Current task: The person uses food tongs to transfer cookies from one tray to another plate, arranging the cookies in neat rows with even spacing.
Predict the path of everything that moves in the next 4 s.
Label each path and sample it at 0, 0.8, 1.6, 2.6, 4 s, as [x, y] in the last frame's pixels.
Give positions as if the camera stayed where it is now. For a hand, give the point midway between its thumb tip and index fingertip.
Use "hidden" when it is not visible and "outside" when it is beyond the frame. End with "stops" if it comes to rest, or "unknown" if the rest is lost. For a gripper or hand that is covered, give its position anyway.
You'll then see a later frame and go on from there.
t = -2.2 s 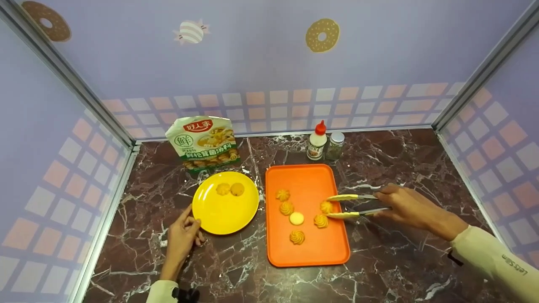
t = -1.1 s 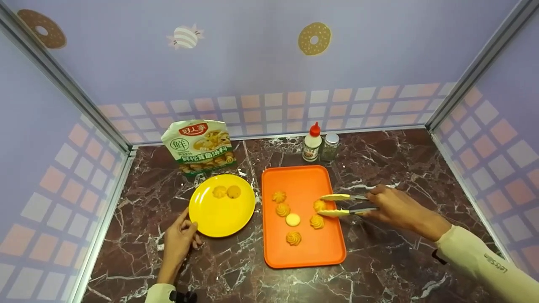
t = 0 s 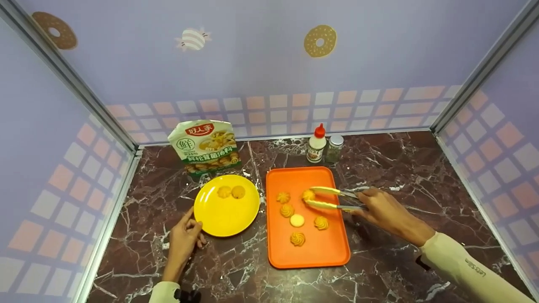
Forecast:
metal tongs with yellow tips: [347, 200] [333, 197] [314, 197] [290, 197] [260, 195]
golden swirl cookie: [308, 196] [293, 194] [273, 195] [251, 198] [225, 198]
right hand: [351, 203] [334, 197] [314, 196] [292, 197] [263, 196]

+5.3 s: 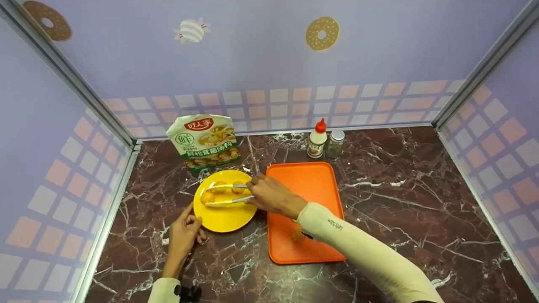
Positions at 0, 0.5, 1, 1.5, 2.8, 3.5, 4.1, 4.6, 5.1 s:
metal tongs with yellow tips: [243, 193] [244, 193] [250, 192] [271, 191] [319, 195] [326, 202] [328, 206] [328, 206] [324, 208]
right hand: [245, 192] [245, 193] [252, 192] [272, 193] [318, 194] [329, 203] [332, 208] [330, 208] [327, 211]

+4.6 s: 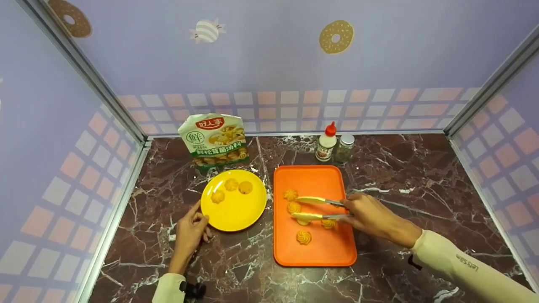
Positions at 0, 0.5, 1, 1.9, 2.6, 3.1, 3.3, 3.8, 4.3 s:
metal tongs with yellow tips: [335, 210] [331, 211] [326, 216] [327, 218] [325, 215] [324, 213] [321, 211] [314, 208] [304, 205]
golden swirl cookie: [293, 208] [293, 208] [291, 211] [290, 214] [288, 209] [285, 205] [283, 203] [276, 199] [267, 198]
right hand: [337, 213] [334, 215] [329, 218] [329, 221] [329, 219] [326, 216] [325, 215] [316, 210] [306, 209]

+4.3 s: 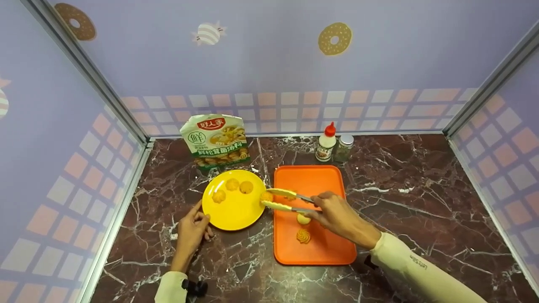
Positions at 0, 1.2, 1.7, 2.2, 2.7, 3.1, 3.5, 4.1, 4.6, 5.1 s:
metal tongs with yellow tips: [304, 205] [281, 202] [274, 199] [266, 199] [266, 200] [267, 199] [267, 199] [282, 192] [298, 189] [311, 190]
golden swirl cookie: [267, 198] [245, 198] [238, 195] [232, 196] stops
right hand: [306, 208] [282, 204] [276, 201] [267, 200] [267, 202] [266, 201] [268, 201] [282, 196] [298, 191] [313, 193]

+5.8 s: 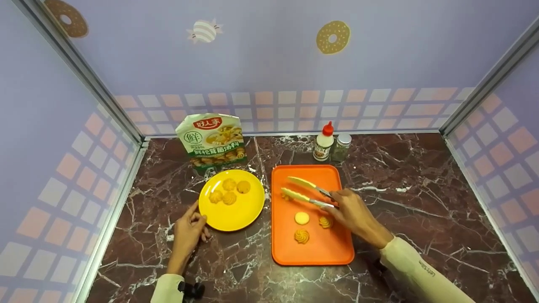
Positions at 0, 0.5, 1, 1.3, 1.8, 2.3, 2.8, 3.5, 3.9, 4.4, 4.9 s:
metal tongs with yellow tips: [323, 198] [323, 203] [322, 203] [322, 203] [322, 204] [321, 203] [320, 201] [316, 200] [310, 200] [303, 199] [293, 200]
golden swirl cookie: [288, 194] [288, 194] [288, 194] [288, 194] [288, 194] [288, 192] [286, 191] [280, 189] [275, 189] [268, 189] [258, 192]
right hand: [324, 200] [324, 205] [324, 206] [324, 206] [324, 207] [323, 204] [321, 202] [316, 200] [310, 200] [303, 199] [293, 200]

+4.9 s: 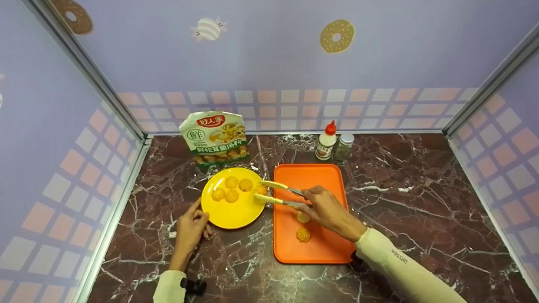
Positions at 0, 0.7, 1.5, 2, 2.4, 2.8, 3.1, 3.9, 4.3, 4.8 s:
metal tongs with yellow tips: [296, 199] [288, 200] [281, 200] [279, 199] [284, 199] [294, 199] [301, 198] [321, 202] [330, 207] [343, 212]
golden swirl cookie: [260, 190] [254, 192] [247, 196] stops
right hand: [296, 199] [289, 201] [281, 203] [280, 200] [285, 201] [295, 200] [302, 199] [322, 202] [334, 208] [344, 214]

